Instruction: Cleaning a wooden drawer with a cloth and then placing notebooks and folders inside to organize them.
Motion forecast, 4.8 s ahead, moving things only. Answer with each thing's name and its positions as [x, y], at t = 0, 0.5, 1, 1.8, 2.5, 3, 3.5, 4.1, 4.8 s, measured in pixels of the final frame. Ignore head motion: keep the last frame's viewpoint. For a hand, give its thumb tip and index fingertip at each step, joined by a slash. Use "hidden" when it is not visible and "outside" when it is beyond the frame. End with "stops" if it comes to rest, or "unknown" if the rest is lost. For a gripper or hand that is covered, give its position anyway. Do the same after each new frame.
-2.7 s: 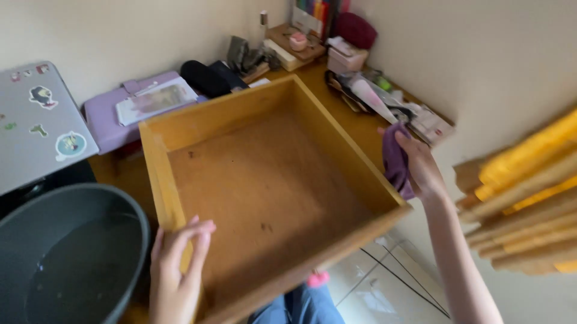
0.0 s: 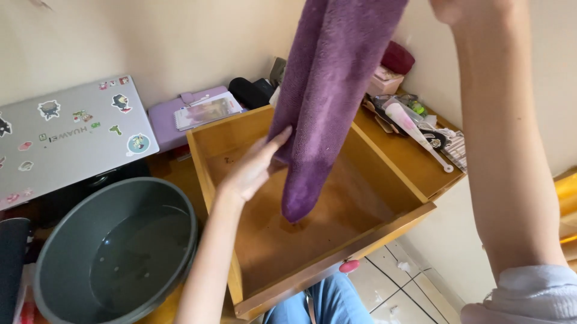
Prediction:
wooden drawer with pink knob: [302, 205] [302, 205] [302, 205] [302, 205] [310, 191] [302, 186] [305, 182] [303, 185] [311, 184]
purple cloth: [329, 90] [408, 104] [483, 287] [410, 276] [384, 253] [370, 257] [454, 224] [412, 230] [402, 235]
left hand: [300, 126]/[304, 129] [303, 181]/[293, 174] [426, 210]/[410, 223] [449, 293]/[451, 280] [279, 271]/[268, 291] [269, 275]/[260, 290] [273, 270]/[268, 280] [275, 272]/[266, 280] [291, 284]/[269, 284]

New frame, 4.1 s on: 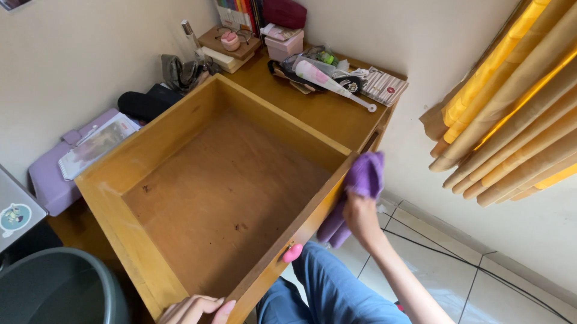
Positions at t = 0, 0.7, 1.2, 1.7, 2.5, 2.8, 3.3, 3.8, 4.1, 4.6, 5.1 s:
wooden drawer with pink knob: [219, 193] [221, 192] [219, 198] [213, 208] [207, 242] [207, 245] [197, 260] [198, 258] [204, 255] [207, 250] [217, 238]
purple cloth: [359, 187] [352, 197] [313, 245] [273, 308] outside [272, 298] [274, 295] [267, 304] [264, 312] [303, 273] [260, 319]
left hand: [230, 294]/[222, 307] [246, 302]/[223, 312] [241, 300]/[220, 316] outside/[218, 318] outside/[224, 316] outside/[223, 312] outside/[220, 321] outside/[223, 321] outside/[225, 319] outside/[224, 320] [210, 323]/[224, 323]
right hand: [350, 191]/[362, 170] [341, 201]/[336, 190] [280, 258]/[275, 247] outside outside [275, 306]/[246, 306] [266, 318]/outside [257, 321]/outside outside/[242, 318] [283, 309]/[274, 307] outside/[254, 319]

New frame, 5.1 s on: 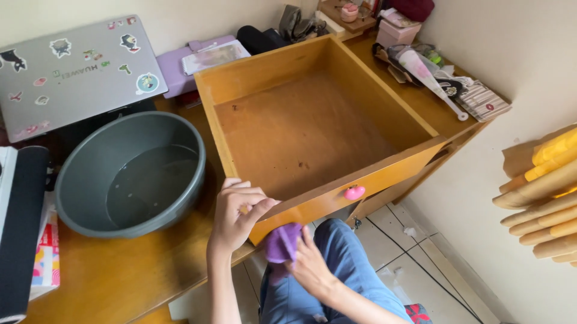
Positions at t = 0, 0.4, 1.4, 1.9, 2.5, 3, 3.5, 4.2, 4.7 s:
purple cloth: [283, 245] [332, 225] [351, 214] [364, 219] [357, 214] [355, 211] [355, 212] [337, 227] [339, 228]
left hand: [274, 199]/[275, 213] [277, 195]/[250, 218] [278, 199]/[268, 218] [304, 196]/[300, 195] [357, 194]/[350, 171] stops
right hand: [280, 260]/[279, 242] [320, 255]/[311, 234] [341, 244]/[333, 215] [354, 217]/[351, 192] [336, 240]/[334, 202] [331, 240]/[338, 201] [334, 242]/[334, 204] [328, 255]/[314, 209] [344, 239]/[335, 207]

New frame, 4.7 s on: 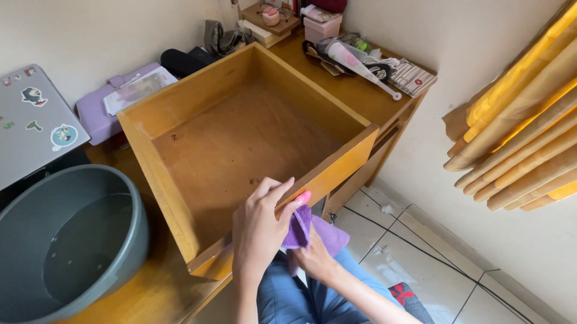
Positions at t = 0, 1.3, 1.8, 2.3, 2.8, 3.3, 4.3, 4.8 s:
wooden drawer with pink knob: [246, 155] [248, 153] [241, 151] [232, 151] [236, 153] [235, 154] [241, 158] [239, 163]
purple cloth: [307, 230] [326, 188] [289, 231] [288, 178] [191, 257] [353, 143] [342, 197] [347, 162]
left hand: [302, 197]/[292, 179] [292, 224]/[262, 186] [233, 272]/[168, 236] [182, 302]/[135, 249] [161, 314]/[146, 249] [176, 276]/[175, 239] [197, 260]/[202, 242] [187, 245]/[206, 249]
right hand: [315, 239]/[297, 210] [331, 197]/[324, 182] [249, 250]/[256, 252] [293, 196]/[281, 183] [203, 280]/[191, 257] [373, 159]/[345, 132] [329, 208]/[316, 211] [352, 176]/[336, 161]

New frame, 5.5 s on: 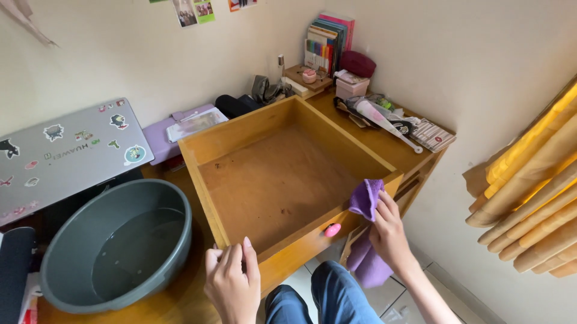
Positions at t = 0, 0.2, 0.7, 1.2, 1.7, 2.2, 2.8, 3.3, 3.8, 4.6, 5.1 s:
wooden drawer with pink knob: [288, 189] [289, 189] [288, 186] [289, 184] [289, 183] [289, 183] [293, 182] [298, 179] [304, 159] [294, 153] [296, 148]
purple cloth: [366, 216] [391, 211] [355, 217] [369, 223] [398, 196] [397, 192] [422, 204] [410, 201] [416, 172] [405, 163] [407, 164]
left hand: [244, 240]/[246, 266] [244, 240]/[245, 267] [244, 239]/[246, 263] [242, 239]/[247, 261] [242, 241]/[247, 262] [241, 244]/[251, 265] [236, 219]/[217, 217] [226, 213]/[218, 220] [247, 203]/[234, 202] [254, 207]/[233, 203] [257, 187]/[250, 208]
right hand: [386, 219]/[365, 200] [410, 198]/[393, 174] [369, 224]/[349, 207] [365, 239]/[353, 221] [383, 214]/[379, 203] [386, 203]/[385, 190] [362, 137]/[373, 137] [361, 147]/[382, 147] [367, 129]/[387, 129] [364, 127]/[370, 124] [369, 128]/[380, 129]

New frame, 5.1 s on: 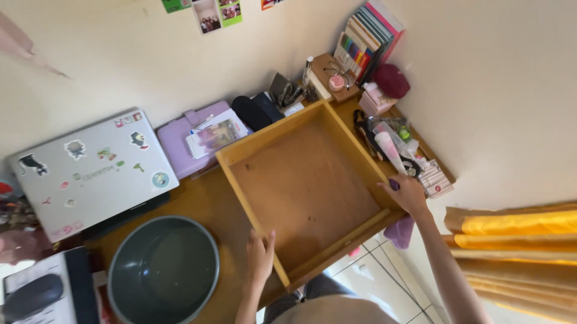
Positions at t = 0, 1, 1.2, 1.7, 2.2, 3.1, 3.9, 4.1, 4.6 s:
purple cloth: [399, 230] [402, 231] [405, 228] [344, 235] [252, 253] [257, 211] [258, 230] stops
gray plastic basin: [163, 273] [163, 273] [163, 273] [163, 273] [163, 273] [163, 273] [164, 275] [163, 277] [150, 277]
left hand: [271, 234]/[263, 243] [271, 232]/[255, 219] [272, 232]/[255, 220] [308, 263]/[297, 208] [243, 261]/[249, 251] [250, 247]/[244, 239] outside outside [112, 322]/outside
right hand: [378, 185]/[388, 182] [385, 184]/[389, 183] [391, 186]/[396, 176] [359, 220]/[353, 208] [272, 230]/[263, 219] [268, 185]/[262, 164] [201, 251]/[212, 253] [199, 252]/[204, 254] [201, 248]/[203, 236]

